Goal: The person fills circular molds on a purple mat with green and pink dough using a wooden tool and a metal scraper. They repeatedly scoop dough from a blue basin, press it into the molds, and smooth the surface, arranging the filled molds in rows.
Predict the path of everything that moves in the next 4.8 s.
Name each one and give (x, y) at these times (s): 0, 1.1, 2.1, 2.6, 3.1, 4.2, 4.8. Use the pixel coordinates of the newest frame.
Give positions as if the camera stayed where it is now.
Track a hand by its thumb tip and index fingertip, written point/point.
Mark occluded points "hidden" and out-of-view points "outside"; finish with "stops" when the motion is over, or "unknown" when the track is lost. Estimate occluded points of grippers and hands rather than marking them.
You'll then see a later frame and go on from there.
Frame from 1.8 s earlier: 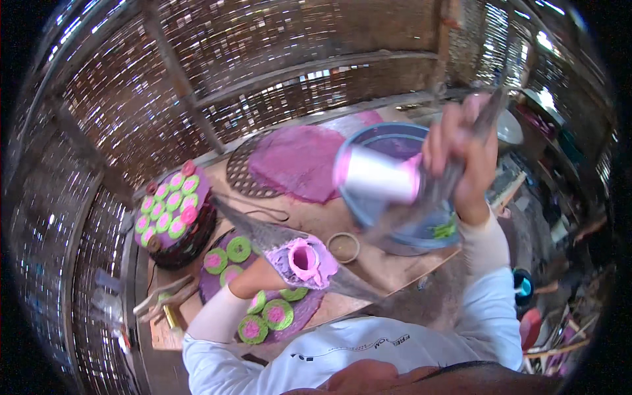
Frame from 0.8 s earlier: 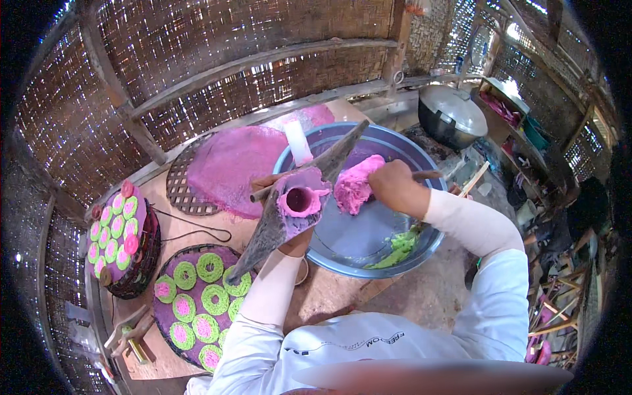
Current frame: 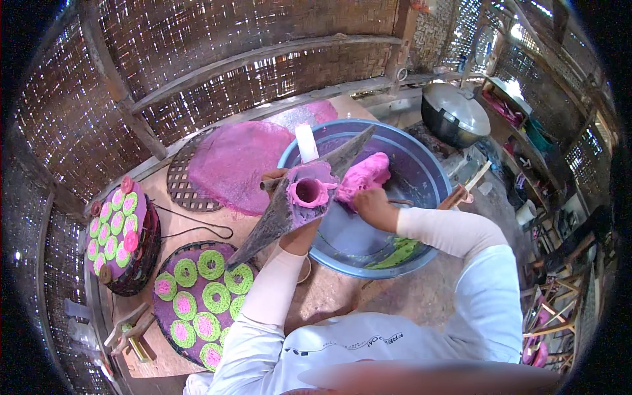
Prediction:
wooden press handle with white plunger: (308, 160) (331, 153) (316, 140) (278, 161) (222, 320) (197, 338) (207, 212)
wooden press handle with dough cylinder: (308, 192) (352, 188) (312, 161) (241, 152) (129, 327) (210, 359) (196, 227)
long-handled metal scraper: (392, 202) (399, 207) (396, 220) (397, 194) stops
lump of pink dough: (363, 177) (412, 193) (412, 193) (370, 189) (366, 176) stops
left hand: (326, 179)/(309, 174) (358, 188)/(353, 177) (330, 160)/(317, 147) (259, 146)/(243, 131) (134, 310)/(123, 278) (236, 359)/(223, 341) (175, 349)/(158, 346)
right hand: (362, 207)/(364, 207) (413, 227)/(406, 209) (401, 233)/(400, 214) (400, 202)/(400, 196) (308, 213)/(307, 209) (218, 367)/(196, 319) (225, 258)/(220, 255)

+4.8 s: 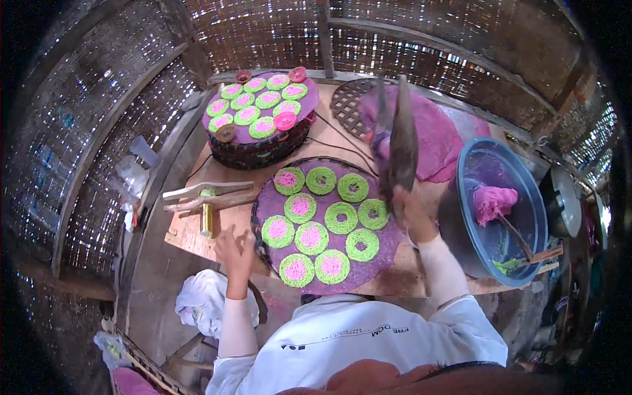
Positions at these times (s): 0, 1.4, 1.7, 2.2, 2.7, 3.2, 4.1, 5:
wooden press handle with white plunger: (403, 143) (356, 205) (352, 222) (345, 235) (345, 213) (359, 205) (389, 228) (416, 141)
wooden press handle with dough cylinder: (383, 148) (337, 229) (340, 245) (339, 252) (337, 235) (353, 225) (380, 245) (397, 142)
left hand: (253, 240)/(235, 227) (253, 143)/(301, 117) (254, 184)/(290, 180) (277, 200)/(290, 211) (263, 165)/(285, 181) (302, 163)/(309, 176) (339, 175)/(341, 191) (260, 223)/(265, 232)
right hand: (394, 188)/(383, 184) (398, 259)/(376, 249) (394, 238)/(388, 265) (380, 248)/(392, 272) (387, 229)/(393, 254) (388, 214)/(397, 244) (417, 238)/(415, 268) (414, 185)/(407, 179)

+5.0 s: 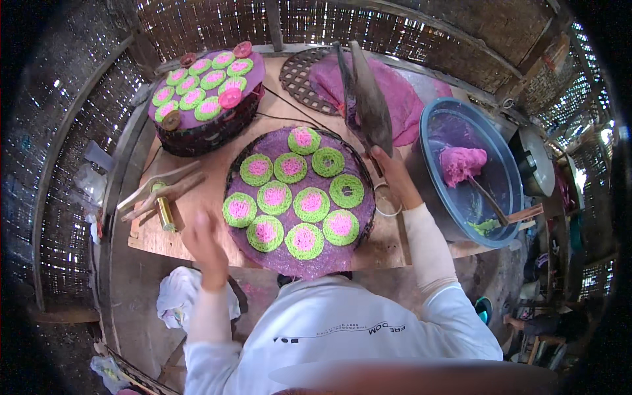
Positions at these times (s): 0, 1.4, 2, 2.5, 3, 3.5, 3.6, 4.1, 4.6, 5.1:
wooden press handle with white plunger: (371, 104) (369, 191) (308, 203) (301, 216) (307, 194) (329, 187) (331, 186) (352, 123) (365, 112) (369, 115)
wooden press handle with dough cylinder: (351, 107) (346, 193) (301, 224) (300, 238) (303, 217) (326, 207) (331, 206) (336, 129) (379, 124) (381, 123)
round woven tray with purple mat and dough rings: (300, 200) (280, 202) (290, 200) stops
left hand: (210, 212)/(217, 220) (212, 206)/(210, 203) (209, 155)/(242, 167) (230, 186)/(238, 203) (217, 151)/(232, 171) (267, 150)/(273, 166) (270, 151)/(275, 166) (205, 152)/(203, 135) (231, 275)/(232, 283) (278, 276)/(283, 274)
right hand: (373, 149)/(365, 144) (366, 242)/(362, 239) (344, 213)/(340, 237) (328, 222)/(356, 245) (346, 199)/(362, 229) (359, 195)/(381, 219) (360, 193)/(384, 217) (373, 155)/(371, 163) (373, 134)/(393, 132) (347, 146)/(351, 143)

